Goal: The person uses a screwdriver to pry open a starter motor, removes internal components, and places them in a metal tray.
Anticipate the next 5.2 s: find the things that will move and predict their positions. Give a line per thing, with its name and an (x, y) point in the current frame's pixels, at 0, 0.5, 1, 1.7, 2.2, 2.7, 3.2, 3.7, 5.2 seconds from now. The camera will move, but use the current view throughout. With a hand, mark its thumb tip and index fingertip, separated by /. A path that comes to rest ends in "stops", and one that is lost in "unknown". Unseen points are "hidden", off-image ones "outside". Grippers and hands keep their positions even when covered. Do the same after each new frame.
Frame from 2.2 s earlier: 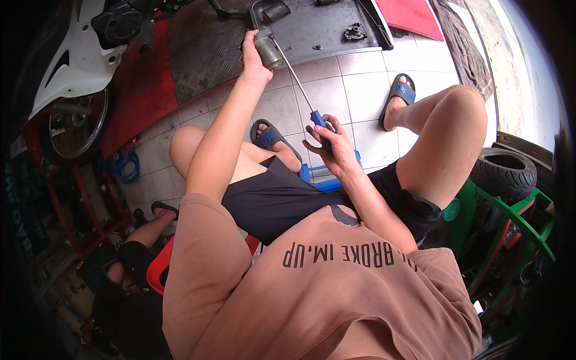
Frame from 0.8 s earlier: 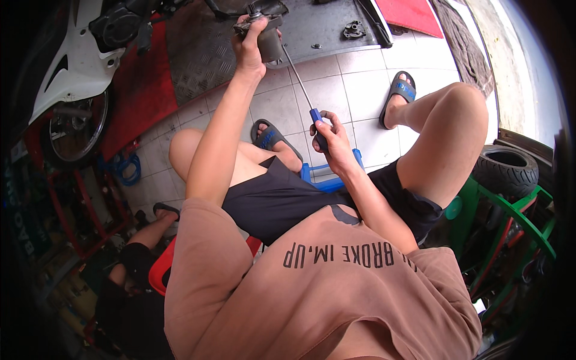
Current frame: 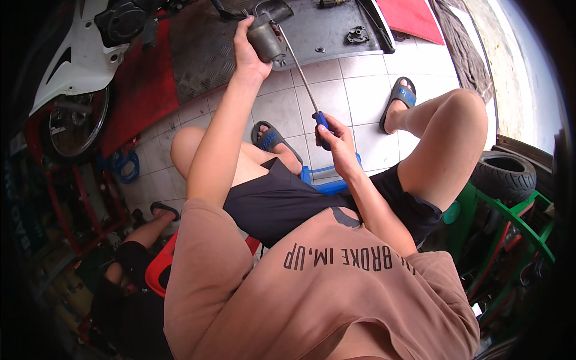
gray metal starter motor: (265, 40) (266, 41) (267, 40) (276, 39) (279, 36) (269, 39) (272, 42) (271, 44) (271, 46)
long blue-handled screwdriver: (314, 105) (314, 105) (314, 104) (324, 102) (332, 99) (325, 100) (322, 100) (317, 101) (315, 106)
left hand: (250, 17)/(264, 19) (251, 19)/(269, 22) (252, 18)/(270, 22) (263, 17)/(276, 23) (261, 14)/(275, 20) (250, 21)/(266, 26) (258, 22)/(272, 28) (260, 26)/(273, 30) (259, 28)/(272, 33)

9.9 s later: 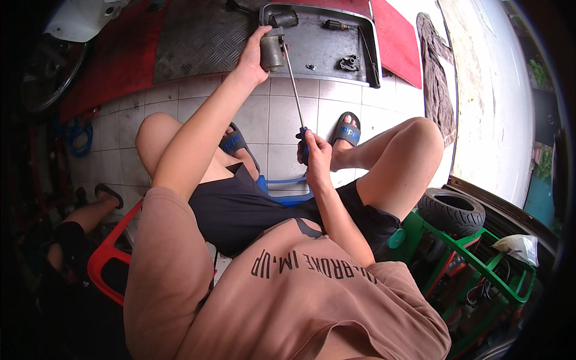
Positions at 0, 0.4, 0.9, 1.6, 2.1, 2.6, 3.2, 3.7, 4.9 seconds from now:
gray metal starter motor: (272, 50) (268, 49) (266, 48) (265, 46) (265, 47) (265, 47) (264, 49) (253, 62) (274, 49)
long blue-handled screwdriver: (301, 120) (299, 118) (298, 117) (295, 116) (296, 117) (294, 117) (296, 119) (297, 122) (353, 68)
left hand: (268, 26)/(279, 35) (266, 25)/(277, 34) (263, 24)/(274, 32) (261, 22)/(275, 31) (260, 22)/(273, 31) (259, 23)/(274, 32) (260, 24)/(272, 34) (250, 40)/(256, 49) (292, 29)/(285, 37)
right hand: (308, 131)/(300, 140) (304, 132)/(300, 136) (302, 133)/(297, 138) (302, 135)/(295, 133) (307, 132)/(296, 134) (305, 134)/(294, 136) (306, 134)/(303, 134) (306, 134)/(305, 134) (368, 69)/(366, 62)

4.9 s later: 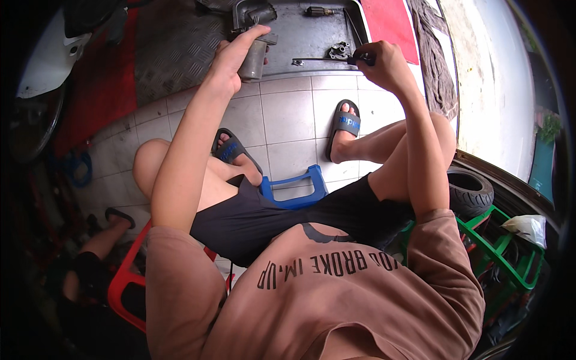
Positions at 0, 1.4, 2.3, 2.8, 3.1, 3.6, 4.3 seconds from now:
long blue-handled screwdriver: (344, 60) hidden (337, 55) (327, 59) (307, 61) (307, 66) (334, 58)
left hand: (269, 30)/(262, 39) (265, 31)/(259, 40) (267, 31)/(261, 39) (267, 30)/(260, 39) (264, 30)/(257, 37) (259, 29)/(253, 36) (254, 25)/(252, 35)

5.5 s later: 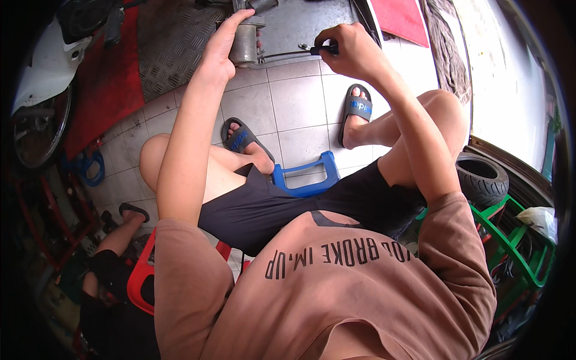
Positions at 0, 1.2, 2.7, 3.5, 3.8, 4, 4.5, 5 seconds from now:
gray metal starter motor: (244, 41) (257, 44) (309, 47) (299, 57) (274, 39) (265, 33) (228, 30) (212, 33)
long blue-handled screwdriver: (306, 51) (371, 29) hidden hidden (374, 39) (373, 44) (365, 10) (309, 28)
left hand: (254, 12)/(253, 21) (277, 30)/(266, 28) (323, 58)/(329, 45) (281, 15)/(325, 48) (251, 5)/(298, 21) (235, 4)/(280, 12) (201, 7)/(238, 6) (191, 9)/(215, 13)
right hand: (326, 49)/(322, 41) (380, 51)/(373, 35) (333, 56)/(310, 23) (332, 52)/(297, 14) (375, 32)/(382, 22) (383, 48)/(386, 38) (381, 34)/(378, 29) (334, 45)/(331, 28)

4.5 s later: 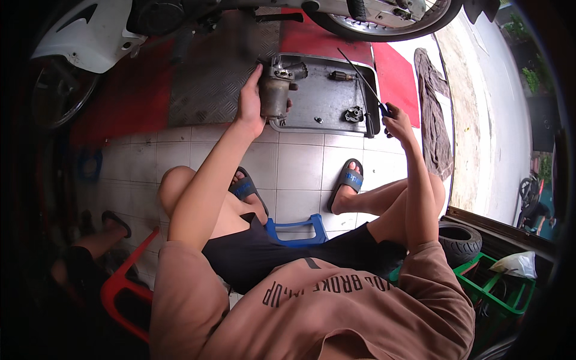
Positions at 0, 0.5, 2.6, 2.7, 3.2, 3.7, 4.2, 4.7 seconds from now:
gray metal starter motor: (275, 94) (257, 90) (263, 107) (264, 107) (269, 113) stops
long blue-handled screwdriver: (375, 96) (333, 109) (358, 100) stops
left hand: (260, 66)/(287, 75) (248, 61)/(263, 72) (265, 82)/(264, 98) (265, 83)/(264, 99) (269, 85)/(274, 102) stops
right hand: (383, 119)/(382, 114) (349, 127)/(350, 113) (395, 99)/(389, 111) (394, 101)/(389, 110) (402, 94)/(396, 90) (405, 100)/(393, 90) (410, 96)/(399, 81) (408, 95)/(394, 82)

